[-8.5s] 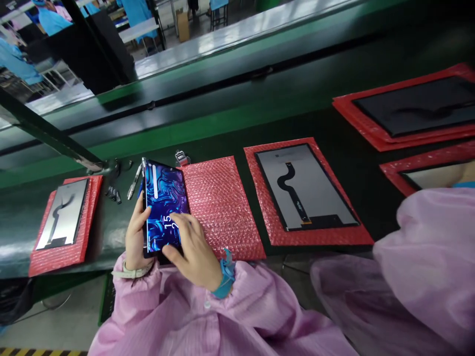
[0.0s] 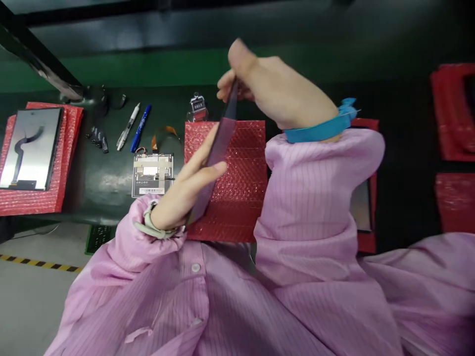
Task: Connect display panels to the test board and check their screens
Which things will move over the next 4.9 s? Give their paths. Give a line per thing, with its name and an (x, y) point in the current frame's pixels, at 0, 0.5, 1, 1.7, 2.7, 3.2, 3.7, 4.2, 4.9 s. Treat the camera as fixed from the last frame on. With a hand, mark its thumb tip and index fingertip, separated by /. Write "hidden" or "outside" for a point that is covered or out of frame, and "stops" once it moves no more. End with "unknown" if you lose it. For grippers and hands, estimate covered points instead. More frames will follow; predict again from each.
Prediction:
display panel with black ribbon cable: (215, 153) hidden hidden (229, 165) (230, 171) (230, 171) (230, 171) (230, 171) (229, 167)
red bubble wrap sleeve: (232, 182) (232, 182) (232, 182) (232, 182) (232, 182) (232, 182) (232, 182) (232, 182) (220, 170)
orange flex cable: (162, 134) (162, 134) (162, 134) (162, 134) (181, 166) (186, 168) (188, 166) (175, 151) (155, 127)
left hand: (222, 167)/(232, 133) (167, 192)/(167, 180) (172, 194)/(170, 178) (187, 200)/(191, 178) (182, 155)/(180, 158) (181, 168)/(178, 171) (185, 166)/(184, 172) (160, 134)/(141, 106) (213, 217)/(198, 176)

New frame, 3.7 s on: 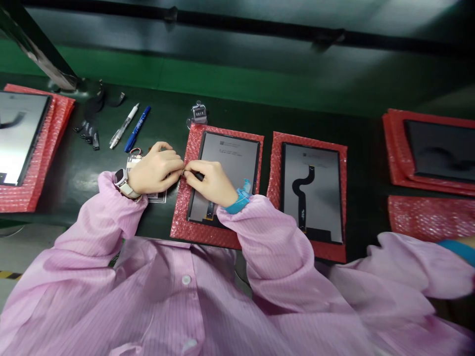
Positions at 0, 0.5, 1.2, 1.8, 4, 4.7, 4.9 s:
display panel with black ribbon cable: (226, 179) (226, 179) (222, 175) (146, 181) outside stops
red bubble wrap sleeve: (219, 186) (219, 186) (211, 177) (139, 187) outside stops
display panel with black ribbon cable: (312, 192) (312, 192) (312, 192) (312, 192) (256, 204) (205, 197) (206, 196)
red bubble wrap sleeve: (310, 197) (310, 197) (310, 197) (310, 197) (252, 211) (202, 205) (203, 202)
blue marker pen: (137, 129) (137, 129) (137, 129) (137, 129) (137, 129) (135, 103) (230, 245)
blue pen cap: (130, 143) (130, 143) (130, 143) (130, 143) (130, 143) (121, 132) (194, 233)
orange flex cable: (183, 171) (171, 155) (153, 130) stops
left hand: (181, 171)/(179, 177) (161, 135)/(144, 105) (206, 224)/(195, 182) (121, 198)/(110, 189) (229, 280)/(227, 259) (126, 130)/(129, 131) (194, 227)/(190, 228)
right hand: (186, 173)/(189, 181) (220, 139)/(214, 147) (258, 117)/(249, 119) (219, 130)/(216, 130) (213, 242)/(198, 233) (175, 261)/(170, 253) (210, 269)/(207, 235)

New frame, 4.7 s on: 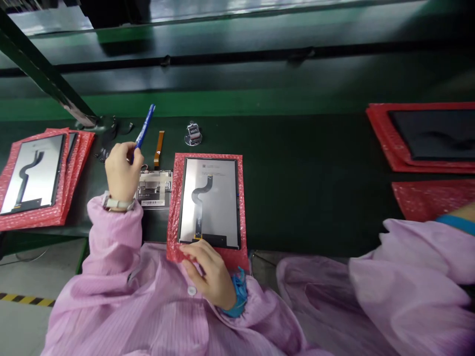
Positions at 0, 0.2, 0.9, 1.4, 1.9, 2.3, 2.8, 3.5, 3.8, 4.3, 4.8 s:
blue marker pen: (143, 130) (227, 233) (223, 259) (254, 287) (236, 235) (238, 234) (225, 232) (243, 259) (218, 209) (148, 135) (153, 136)
blue pen cap: (134, 152) (197, 227) (189, 256) (185, 277) (183, 245) (182, 228) (190, 232) (205, 259) (182, 220) hidden hidden
left hand: (137, 150)/(139, 151) (195, 220)/(194, 225) (210, 261)/(203, 266) (193, 265)/(182, 286) unknown
right hand: (184, 259)/(179, 251) (214, 259)/(210, 231) (208, 259)/(204, 261) (236, 282)/(225, 287) (215, 220)/(222, 235) (217, 219)/(225, 235) (206, 225)/(211, 233) (205, 271)/(209, 260) (222, 197)/(216, 211) (196, 142)/(192, 121) (195, 144)/(195, 123)

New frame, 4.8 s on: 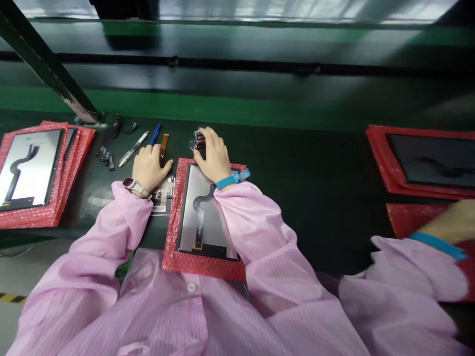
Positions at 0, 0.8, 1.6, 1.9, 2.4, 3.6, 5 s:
orange flex cable: (164, 145) (162, 140) (187, 173) (190, 175) (190, 193) (189, 196) (163, 187)
left hand: (165, 160)/(161, 152) (170, 147)/(169, 139) (188, 173)/(187, 179) (189, 177)/(189, 181) (191, 184)/(184, 191) (191, 194)/(185, 201) (160, 210)/(163, 208)
right hand: (200, 150)/(202, 129) (193, 217)/(200, 181) (203, 194)/(204, 173) (212, 186)/(196, 198) (199, 201)/(199, 210) (196, 198)/(198, 205) (214, 185)/(213, 181)

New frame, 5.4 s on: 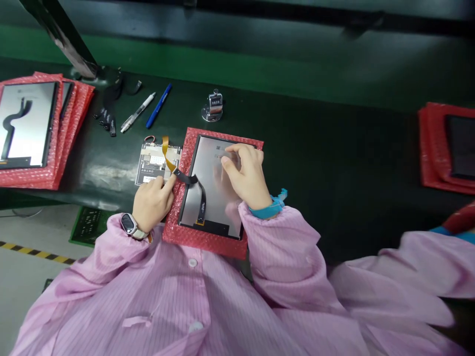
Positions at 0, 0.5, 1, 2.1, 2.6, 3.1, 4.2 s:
display panel with black ribbon cable: (215, 187) (215, 187) (218, 187) (198, 166) (181, 149) (188, 143) (223, 150)
left hand: (169, 187)/(174, 176) (168, 186)/(172, 175) (181, 214)/(190, 195) (206, 103)/(201, 82) (184, 118)/(181, 82) unknown
right hand: (224, 159)/(224, 154) (223, 157)/(222, 150) (237, 205)/(235, 189) (192, 170)/(200, 137) (189, 175)/(184, 138) (232, 160)/(234, 134) (204, 164)/(202, 138)

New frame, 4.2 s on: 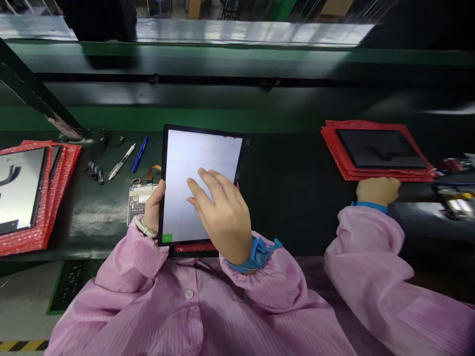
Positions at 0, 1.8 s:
left hand: (161, 179)/(182, 172) (145, 173)/(167, 164)

